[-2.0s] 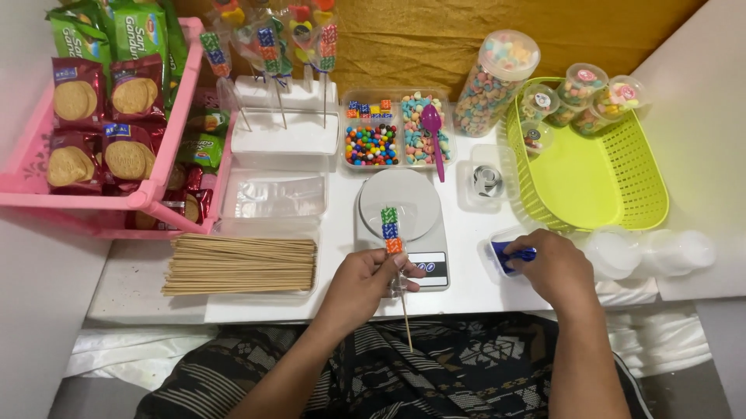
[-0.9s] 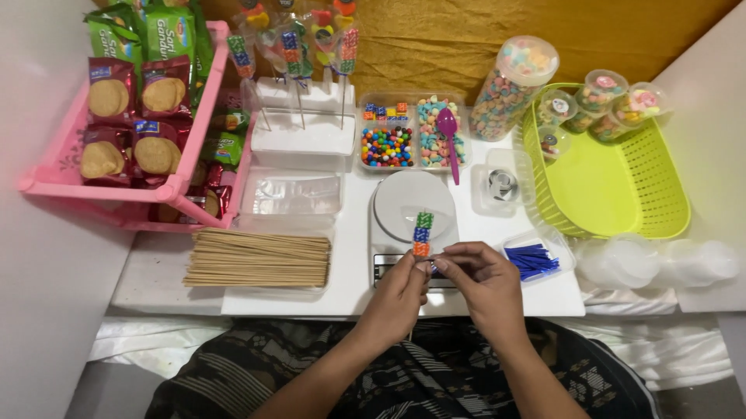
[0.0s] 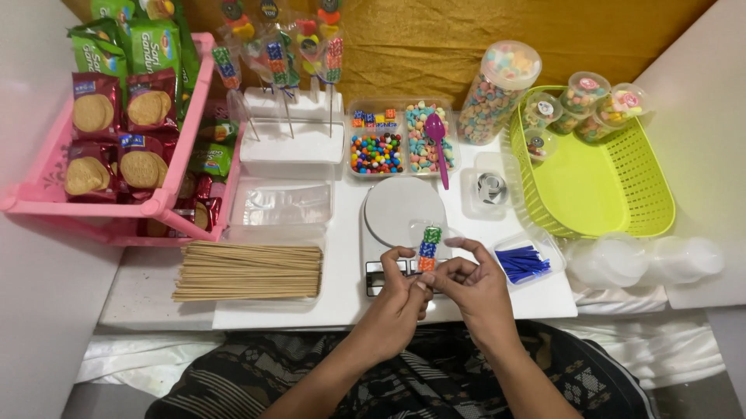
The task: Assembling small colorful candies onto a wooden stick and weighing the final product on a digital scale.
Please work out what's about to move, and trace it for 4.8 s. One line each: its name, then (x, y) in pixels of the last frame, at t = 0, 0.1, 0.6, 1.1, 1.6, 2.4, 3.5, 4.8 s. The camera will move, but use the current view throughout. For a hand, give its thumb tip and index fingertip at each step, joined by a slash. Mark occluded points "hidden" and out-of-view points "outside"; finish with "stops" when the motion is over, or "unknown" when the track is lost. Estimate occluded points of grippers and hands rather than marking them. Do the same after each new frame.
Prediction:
wrapped candy skewer with green, blue and orange cubes: (427, 263) (428, 264) (432, 263) (431, 265) (424, 259) (435, 270) (430, 281) (412, 276)
blue twist tie: (417, 276) (418, 276) (419, 272) (422, 273) (432, 268) (413, 274) (411, 286) (395, 284)
left hand: (424, 279)/(419, 259) (425, 280)/(419, 258) (420, 280)/(414, 279) (424, 277)/(413, 283) (418, 273)/(409, 274) (420, 272)/(420, 284) (418, 279)/(419, 294) (399, 278)/(404, 290)
right hand: (426, 276)/(444, 244) (426, 278)/(433, 254) (426, 277)/(428, 273) (439, 268)/(437, 270) (458, 271)/(447, 265) (429, 279)/(429, 282) (427, 278)/(428, 283) (430, 287)/(420, 268)

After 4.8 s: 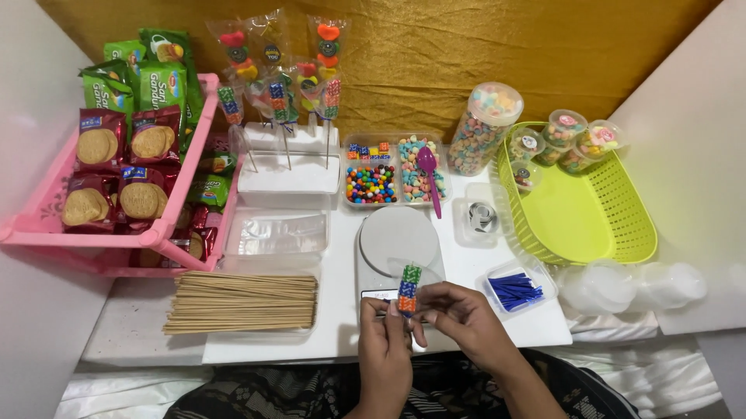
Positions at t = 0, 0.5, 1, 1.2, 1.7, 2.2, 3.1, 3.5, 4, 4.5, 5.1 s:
wrapped candy skewer with green, blue and orange cubes: (407, 304) (407, 306) (419, 320) (424, 322) (432, 326) (436, 327) (432, 322) (433, 331) (411, 289) (397, 231) (394, 237)
blue twist tie: (390, 312) (389, 315) (398, 326) (401, 331) (407, 334) (410, 336) (413, 334) (418, 340) (402, 304) (394, 246) (394, 250)
left hand: (394, 306)/(399, 319) (392, 309)/(398, 322) (402, 316)/(410, 334) (406, 320)/(414, 338) (417, 325)/(417, 339) (418, 327)/(419, 342) (418, 336)/(414, 336) (418, 345)/(416, 345) (397, 303)/(402, 297) (384, 241)/(385, 244) (383, 246)/(389, 251)
right hand: (424, 315)/(415, 296) (418, 313)/(418, 296) (413, 312)/(405, 300) (412, 317)/(401, 310) (429, 320)/(417, 324) (439, 322)/(420, 327) (423, 318)/(416, 323) (428, 306)/(421, 309) (413, 282)/(408, 288) (428, 226)/(413, 212) (405, 249)/(403, 254)

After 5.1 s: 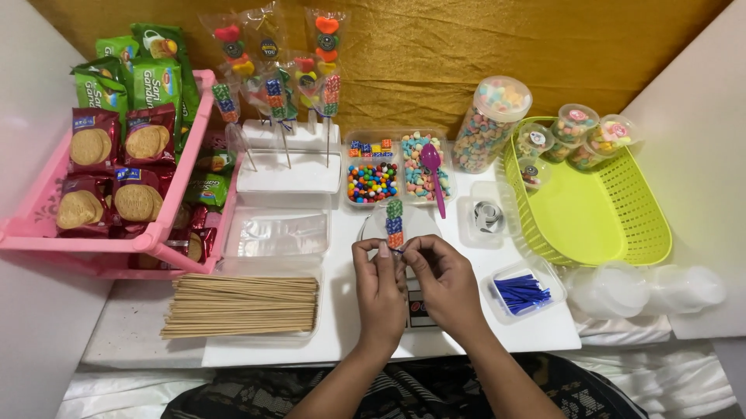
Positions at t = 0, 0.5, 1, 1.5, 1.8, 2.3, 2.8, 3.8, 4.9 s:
wrapped candy skewer with green, blue and orange cubes: (395, 240) (396, 249) (407, 257) (403, 256) (395, 251) (392, 247) (391, 249) (402, 260) (395, 251)
blue twist tie: (395, 253) (396, 261) (403, 267) (402, 266) (396, 262) (400, 258) (400, 258) (408, 271) (406, 262)
left hand: (383, 249)/(390, 253) (387, 255)/(388, 264) (399, 264)/(403, 270) (397, 264)/(394, 275) (382, 256)/(389, 261) (391, 258)/(396, 253) (390, 261)/(396, 263) (400, 273)/(401, 267) (395, 261)/(401, 272)
right hand: (406, 252)/(405, 257) (411, 256)/(410, 260) (408, 255)/(403, 254) (411, 253)/(413, 253) (408, 254)/(410, 254) (410, 258)/(411, 255) (408, 261)/(416, 253) (414, 267)/(424, 254) (413, 273)/(415, 267)

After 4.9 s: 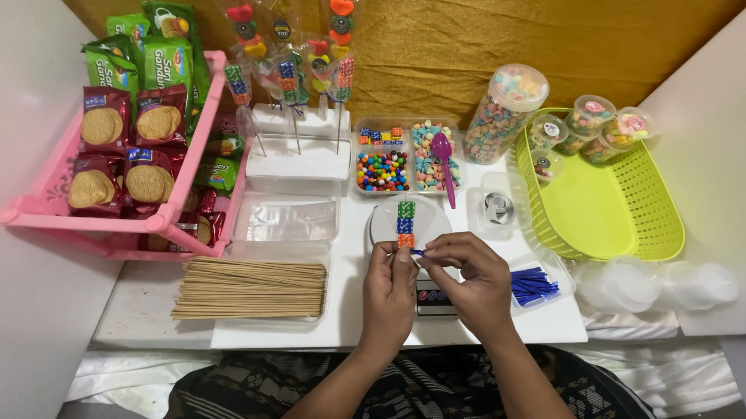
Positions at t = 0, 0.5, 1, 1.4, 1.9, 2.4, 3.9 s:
wrapped candy skewer with green, blue and orange cubes: (406, 240) (415, 244) (423, 247) (429, 248) (429, 251) (426, 257) (445, 277)
blue twist tie: (417, 251) (417, 258) (414, 260) (421, 261) (420, 264) (417, 270) (422, 278)
left hand: (406, 250)/(411, 261) (413, 252)/(418, 264) (418, 268)/(414, 262) (423, 277)/(419, 260) (421, 273)/(418, 257) (411, 269)/(407, 266) (435, 278)/(432, 286)
right hand: (424, 263)/(426, 256) (427, 262)/(424, 257) (429, 260)/(422, 252) (432, 260)/(429, 255) (427, 267)/(425, 257) (430, 266)/(454, 266) (434, 274)/(456, 250)

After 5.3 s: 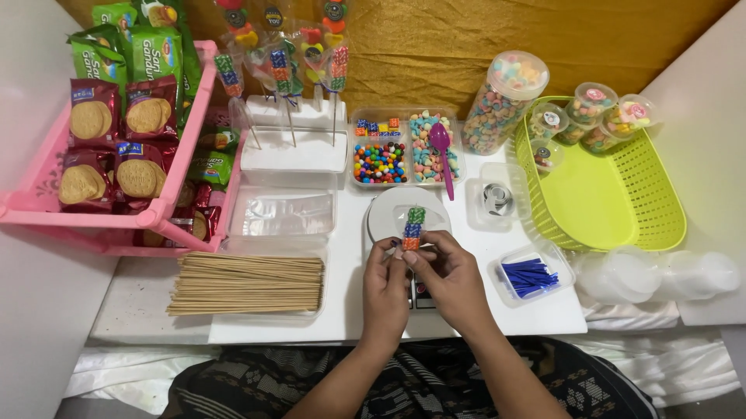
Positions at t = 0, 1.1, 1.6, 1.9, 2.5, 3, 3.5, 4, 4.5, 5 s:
wrapped candy skewer with green, blue and orange cubes: (410, 243) (424, 240) (424, 241) (426, 242) (427, 240) (428, 246) (427, 228) (421, 225) (417, 228) (425, 223)
blue twist tie: (397, 243) (414, 249) (413, 251) (417, 251) (414, 253) (414, 248) (416, 239) (412, 236) (408, 239) (417, 236)
left hand: (402, 251)/(407, 248) (409, 247)/(414, 248) (402, 246)/(410, 249) (415, 248)/(421, 246) (411, 252)/(413, 247) (415, 251)/(418, 259) (407, 242)/(414, 229) (406, 235)/(411, 238) (405, 235)/(411, 245) (404, 241)/(415, 239)
right hand: (408, 256)/(412, 237) (425, 250)/(417, 238) (422, 249)/(416, 235) (429, 248)/(419, 234) (429, 250)/(417, 235) (430, 249)/(423, 239) (428, 235)/(421, 225) (423, 231)/(418, 221) (419, 235)/(414, 223) (427, 233)/(419, 220)

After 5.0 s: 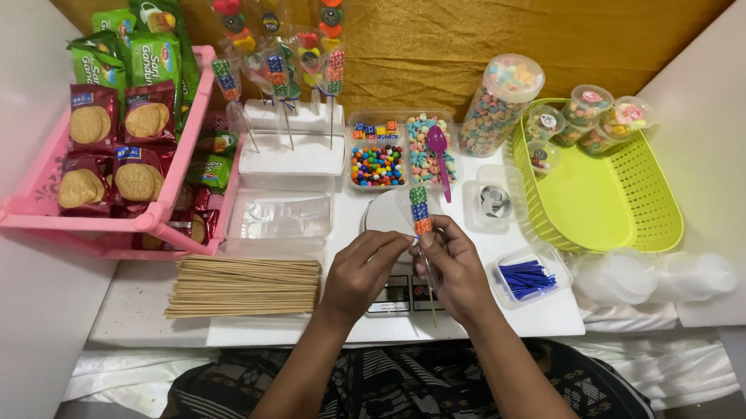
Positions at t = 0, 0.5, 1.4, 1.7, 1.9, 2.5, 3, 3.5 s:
wrapped candy skewer with green, blue and orange cubes: (423, 226) (417, 232) (420, 229) (415, 235) (414, 236) (411, 221) (419, 214) (415, 206)
blue twist tie: (415, 239) (409, 243) (409, 242) (407, 245) (407, 247) (405, 233) (413, 222) (408, 215)
left hand: (402, 244)/(412, 242) (402, 238)/(404, 243) (400, 246)/(403, 238) (397, 240)/(400, 240) (399, 239)/(403, 246) (395, 236)/(398, 232) (417, 271)/(415, 263) (405, 263)/(400, 247)
right hand: (425, 236)/(417, 223) (419, 241)/(412, 227) (423, 236)/(414, 225) (417, 243)/(409, 232) (416, 244)/(409, 231) (413, 250)/(415, 217) (415, 248)/(419, 212) (402, 245)/(401, 229)

